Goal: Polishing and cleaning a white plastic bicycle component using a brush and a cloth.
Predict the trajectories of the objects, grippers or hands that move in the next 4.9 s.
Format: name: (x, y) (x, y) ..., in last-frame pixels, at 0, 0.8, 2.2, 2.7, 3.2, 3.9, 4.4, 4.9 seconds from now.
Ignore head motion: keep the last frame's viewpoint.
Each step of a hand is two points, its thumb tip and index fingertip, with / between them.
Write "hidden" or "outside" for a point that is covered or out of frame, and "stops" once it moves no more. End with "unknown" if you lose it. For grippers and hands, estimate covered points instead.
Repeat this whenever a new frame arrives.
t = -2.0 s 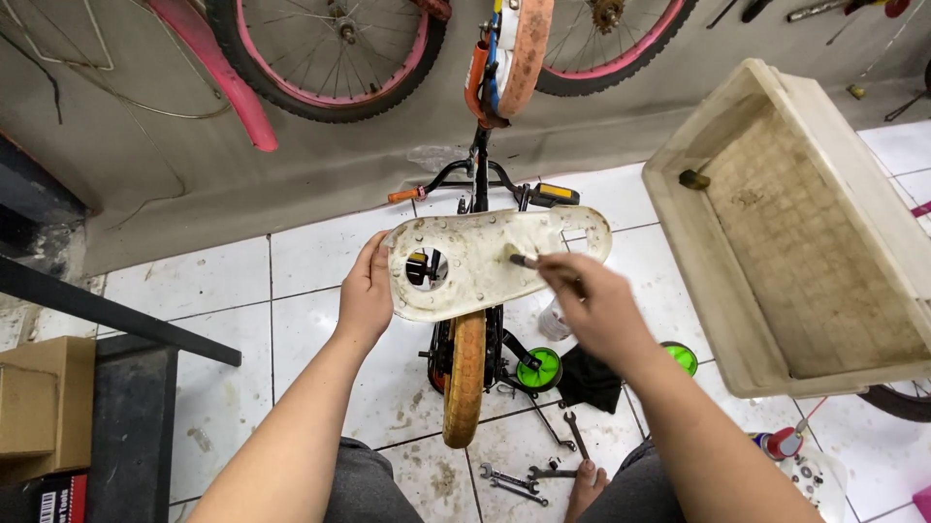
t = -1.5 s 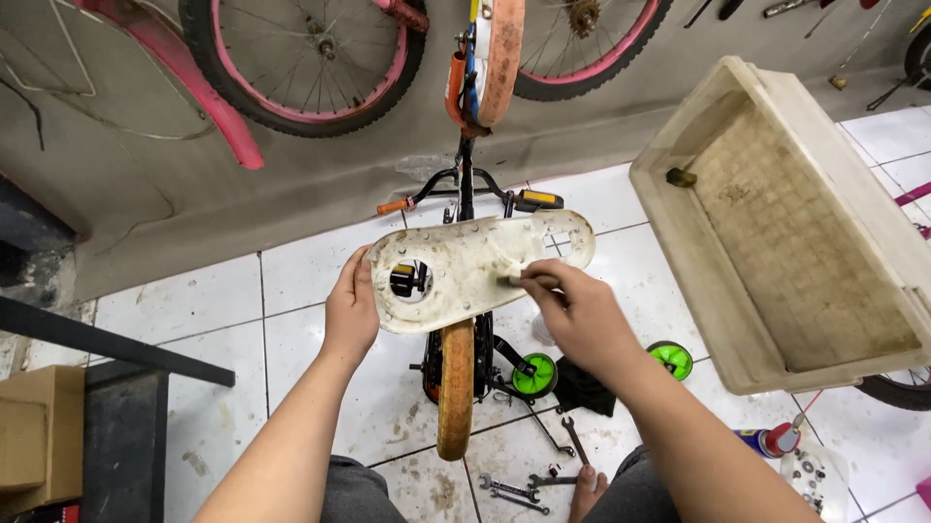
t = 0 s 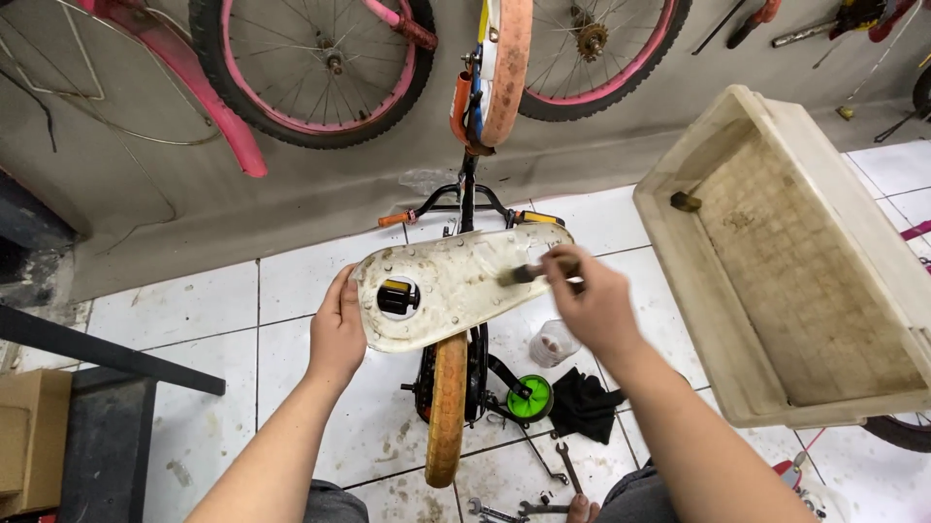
small wooden-handled brush: (538, 270) (511, 266) (542, 243) (542, 243) (537, 239) (568, 250) (580, 254) (576, 253)
right hand: (548, 263)/(547, 254) (512, 269)/(507, 260) (544, 262)/(537, 257) (544, 263)/(536, 253) (551, 260)/(544, 253) (569, 255)/(565, 247) (578, 258)/(572, 251) (576, 250)/(574, 246)

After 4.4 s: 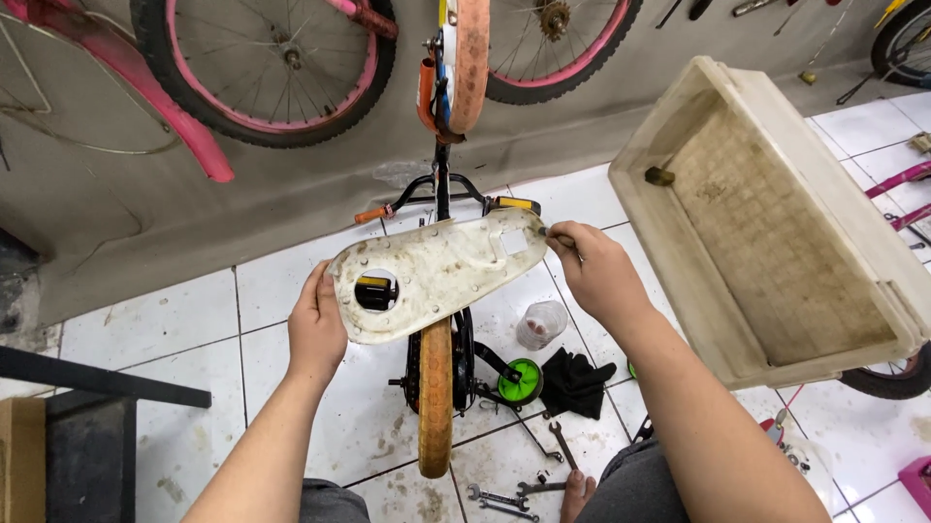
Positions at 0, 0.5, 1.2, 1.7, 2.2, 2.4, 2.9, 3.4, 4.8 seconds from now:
white plastic chain guard: (432, 273) (434, 272) (438, 272) (446, 267) (452, 264) (463, 281) (456, 275) stops
small wooden-handled brush: (557, 238) (553, 237) (511, 269) (419, 301) (404, 301) (398, 269) (384, 291) (415, 278) (439, 316)
left hand: (325, 274)/(329, 261) (325, 273)/(330, 257) (325, 274)/(332, 255) (326, 271)/(339, 251) (331, 275)/(346, 262) (336, 276)/(355, 267) (334, 275)/(354, 268) (345, 273)/(359, 263) (336, 270)/(345, 261)
right hand: (555, 242)/(549, 235) (553, 234)/(551, 230) (517, 245)/(519, 248) (428, 284)/(425, 282) (421, 286)/(415, 286) (419, 273)/(415, 267) (400, 305)/(388, 299) (418, 300)/(407, 291) (454, 330)/(435, 316)

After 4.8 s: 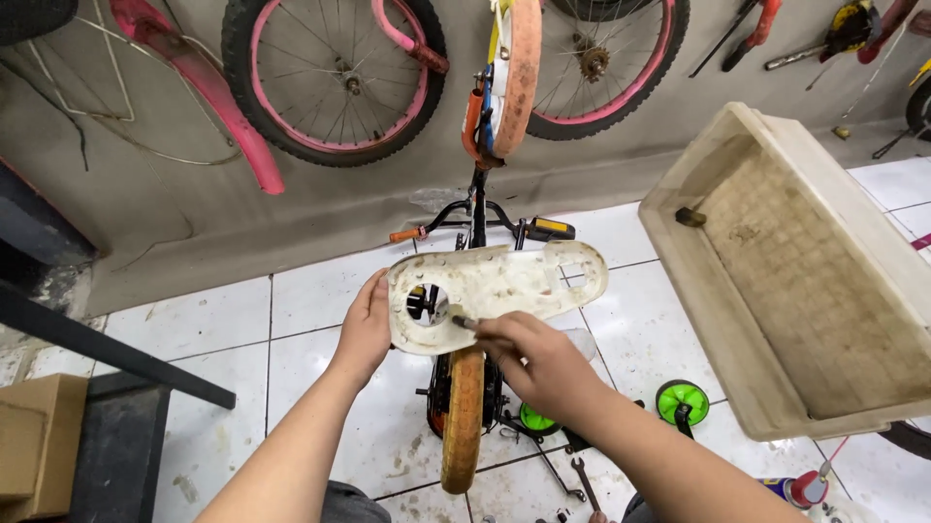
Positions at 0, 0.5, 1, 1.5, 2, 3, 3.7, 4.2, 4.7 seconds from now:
small wooden-handled brush: (479, 327) (543, 275) (579, 255) (552, 290) (557, 281) (625, 266) (610, 241) (621, 242) (551, 314)
right hand: (492, 342)/(475, 327) (544, 273)/(542, 262) (589, 243)/(586, 243) (569, 270)/(563, 260) (560, 278)/(556, 269) (635, 245)/(635, 247) (624, 241)/(620, 230) (639, 232)/(636, 226) (545, 312)/(535, 299)

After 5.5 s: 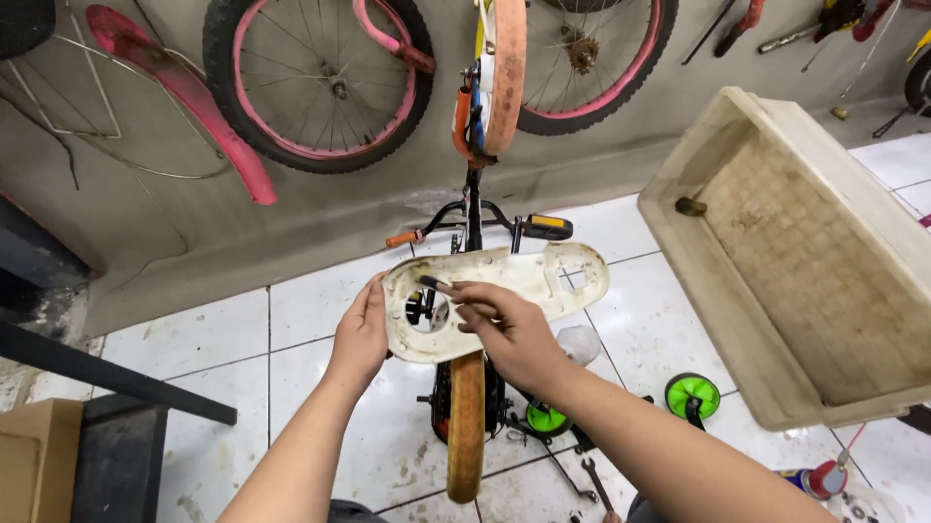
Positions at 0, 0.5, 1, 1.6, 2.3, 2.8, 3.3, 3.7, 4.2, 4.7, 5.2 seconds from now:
small wooden-handled brush: (452, 291) (452, 274) (485, 328) (452, 274) (441, 288) (518, 269) (497, 277) (416, 300) (463, 266) (496, 317) (484, 329)
right hand: (466, 304)/(458, 295) (470, 288)/(458, 280) (492, 316)/(485, 311) (468, 290)/(460, 280) (462, 323)/(443, 322) (510, 300)/(500, 289) (496, 309)/(485, 299) (427, 335)/(412, 335) (493, 263)/(483, 257) (516, 288)/(509, 283) (489, 338)/(467, 328)

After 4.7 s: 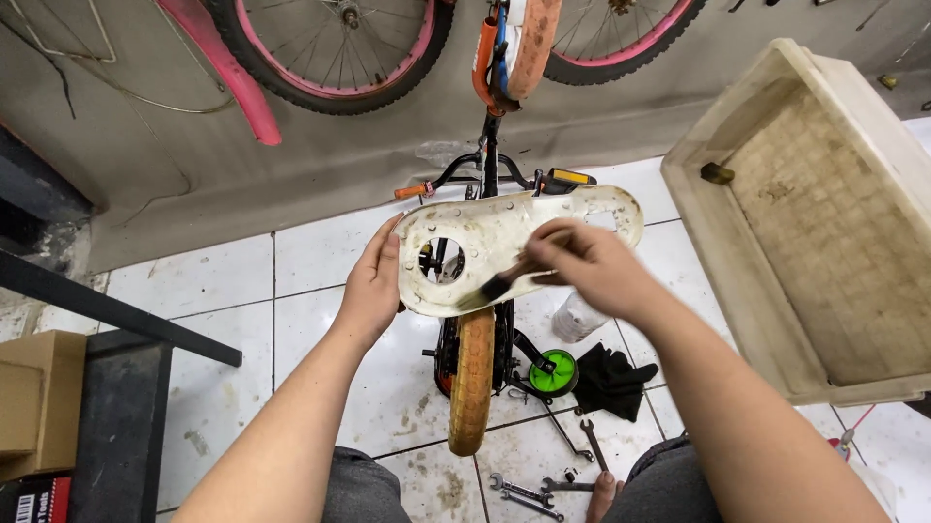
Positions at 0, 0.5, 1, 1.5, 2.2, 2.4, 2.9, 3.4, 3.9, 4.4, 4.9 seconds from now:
small wooden-handled brush: (512, 275) (500, 286) (599, 217) (497, 279) (610, 228) (621, 237) (603, 240) (614, 224) (517, 260) (654, 180) (641, 190)
right hand: (536, 245)/(528, 240) (505, 296)/(482, 284) (606, 203)/(608, 199) (506, 288)/(491, 264) (628, 209)/(628, 210) (630, 219)/(629, 219) (606, 225)/(601, 219) (603, 228)/(601, 212) (523, 250)/(516, 230) (662, 167)/(662, 169) (641, 192)/(634, 182)

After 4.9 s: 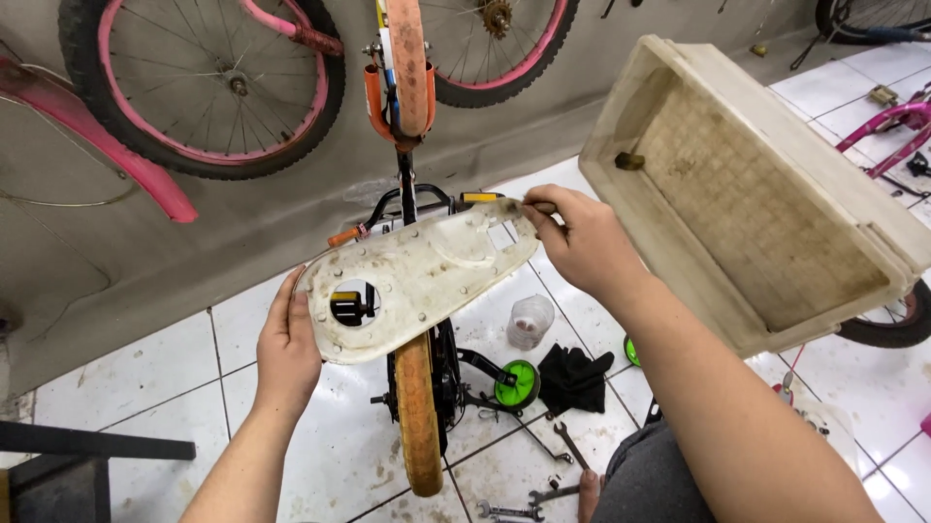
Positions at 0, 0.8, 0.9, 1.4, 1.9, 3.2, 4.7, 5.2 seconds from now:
small wooden-handled brush: (534, 208) (524, 203) (507, 209) (532, 221) (391, 302) (395, 268) (510, 248) (477, 281)
left hand: (300, 292)/(303, 265) (302, 293)/(306, 267) (305, 293)/(309, 267) (303, 290)/(310, 267) (304, 287)/(311, 262) (306, 281)/(326, 253) (307, 286)/(315, 257) (308, 286)/(315, 256)
right hand: (534, 210)/(527, 202) (530, 211)/(519, 204) (509, 228)/(499, 219) (535, 200)/(535, 201) (405, 328)/(388, 320) (412, 280)/(398, 273) (517, 235)/(512, 228) (489, 252)/(486, 240)

